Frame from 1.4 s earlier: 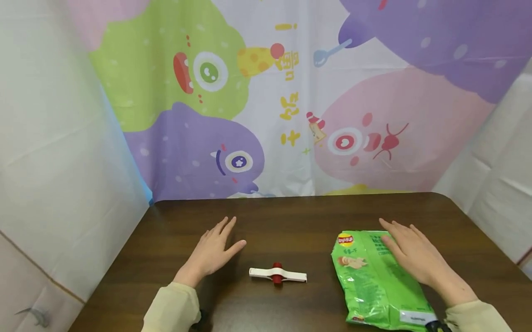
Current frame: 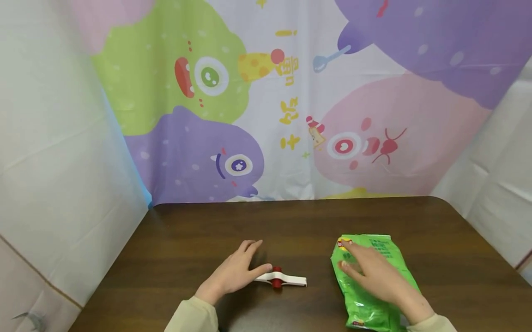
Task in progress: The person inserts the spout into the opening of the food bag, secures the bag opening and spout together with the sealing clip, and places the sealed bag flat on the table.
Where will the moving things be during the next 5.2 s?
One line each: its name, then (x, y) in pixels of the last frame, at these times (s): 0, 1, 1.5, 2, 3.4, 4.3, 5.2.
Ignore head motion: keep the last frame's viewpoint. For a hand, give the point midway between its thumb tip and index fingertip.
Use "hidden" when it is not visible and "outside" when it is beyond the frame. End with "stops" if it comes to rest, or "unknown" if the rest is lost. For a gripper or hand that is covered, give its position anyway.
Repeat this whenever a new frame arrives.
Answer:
white sealing clip: (278, 278) (278, 278) (278, 277) (277, 277) (277, 274) (277, 270) (280, 265)
red plastic spout: (278, 274) (278, 274) (278, 271) (277, 272) (274, 268) (275, 261) (278, 258)
left hand: (264, 247) (272, 262) (276, 264) (278, 270) (277, 273) (277, 263) (277, 259)
right hand: (333, 248) (307, 261) (299, 267) (299, 274) (295, 266) (297, 261) (299, 256)

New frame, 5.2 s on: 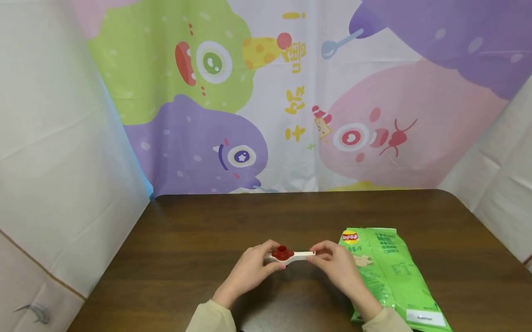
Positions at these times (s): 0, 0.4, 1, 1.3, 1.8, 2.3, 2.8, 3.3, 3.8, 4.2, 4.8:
left hand: (282, 253) (281, 250) (282, 247) (283, 247) (282, 244) (280, 243) (280, 243) (280, 244) stops

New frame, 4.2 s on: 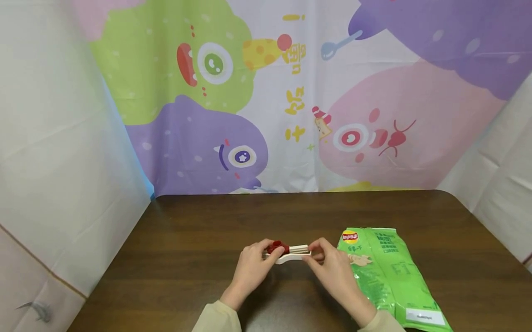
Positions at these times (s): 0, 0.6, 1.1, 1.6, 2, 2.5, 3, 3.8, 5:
white sealing clip: (283, 256) (281, 259) (277, 263) (277, 265) (277, 266) (277, 268) (277, 269) (277, 271) (277, 275)
red plastic spout: (277, 247) (276, 247) (274, 251) (274, 254) (274, 254) (274, 256) (275, 257) (276, 260) (277, 263)
right hand: (302, 250) (298, 255) (295, 261) (297, 260) (296, 261) (297, 262) (295, 264) (296, 265) (297, 271)

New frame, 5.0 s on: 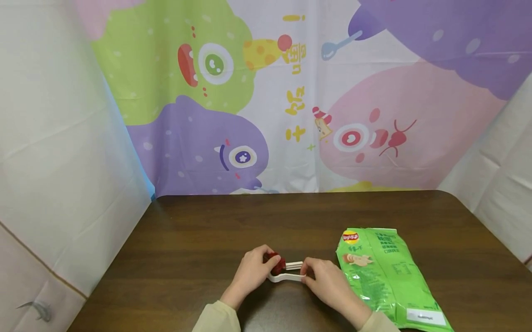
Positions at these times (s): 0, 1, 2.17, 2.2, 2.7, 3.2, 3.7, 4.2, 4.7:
red plastic spout: (278, 263) (277, 265) (277, 265) (277, 265) (278, 266) (280, 261) (290, 256) (297, 259) (308, 258)
left hand: (275, 252) (276, 253) (275, 252) (275, 252) (276, 253) (278, 249) (289, 246) (297, 249) (305, 246)
right hand: (297, 271) (296, 277) (302, 261) (303, 260) (314, 251) (327, 245) (344, 245) (357, 249) (373, 245)

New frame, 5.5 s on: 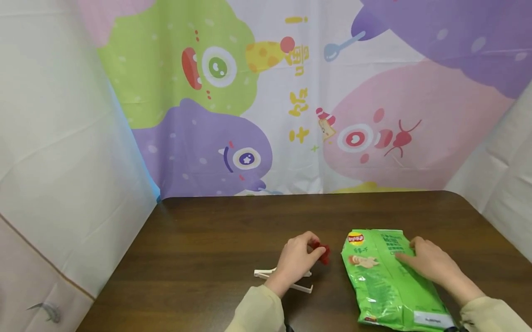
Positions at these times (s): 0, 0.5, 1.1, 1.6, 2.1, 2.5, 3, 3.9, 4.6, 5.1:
red plastic spout: (322, 252) (324, 250) (327, 250) (330, 249) (329, 248) (328, 246) (328, 243) (330, 238) (333, 235) (335, 235)
green chip bag: (393, 279) (393, 279) (393, 279) (394, 278) (392, 275) (389, 274) (388, 273) (386, 274) stops
left hand: (317, 242) (320, 240) (320, 241) (323, 242) (320, 240) (319, 238) (318, 235) (321, 230) (325, 228) (326, 226)

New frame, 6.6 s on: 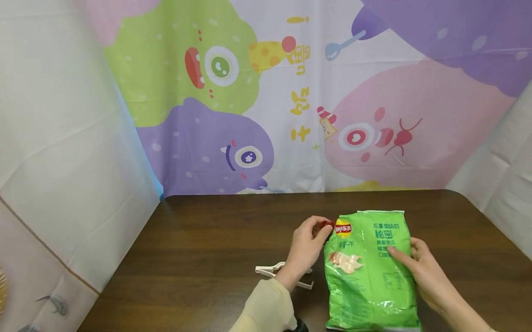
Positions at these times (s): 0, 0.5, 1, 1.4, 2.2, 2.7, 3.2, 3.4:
green chip bag: (371, 269) (362, 268) (358, 268) (358, 267) (358, 268) (360, 270) stops
right hand: (386, 237) (381, 241) (384, 234) (380, 212) (344, 207) (325, 216) (325, 223) (326, 223)

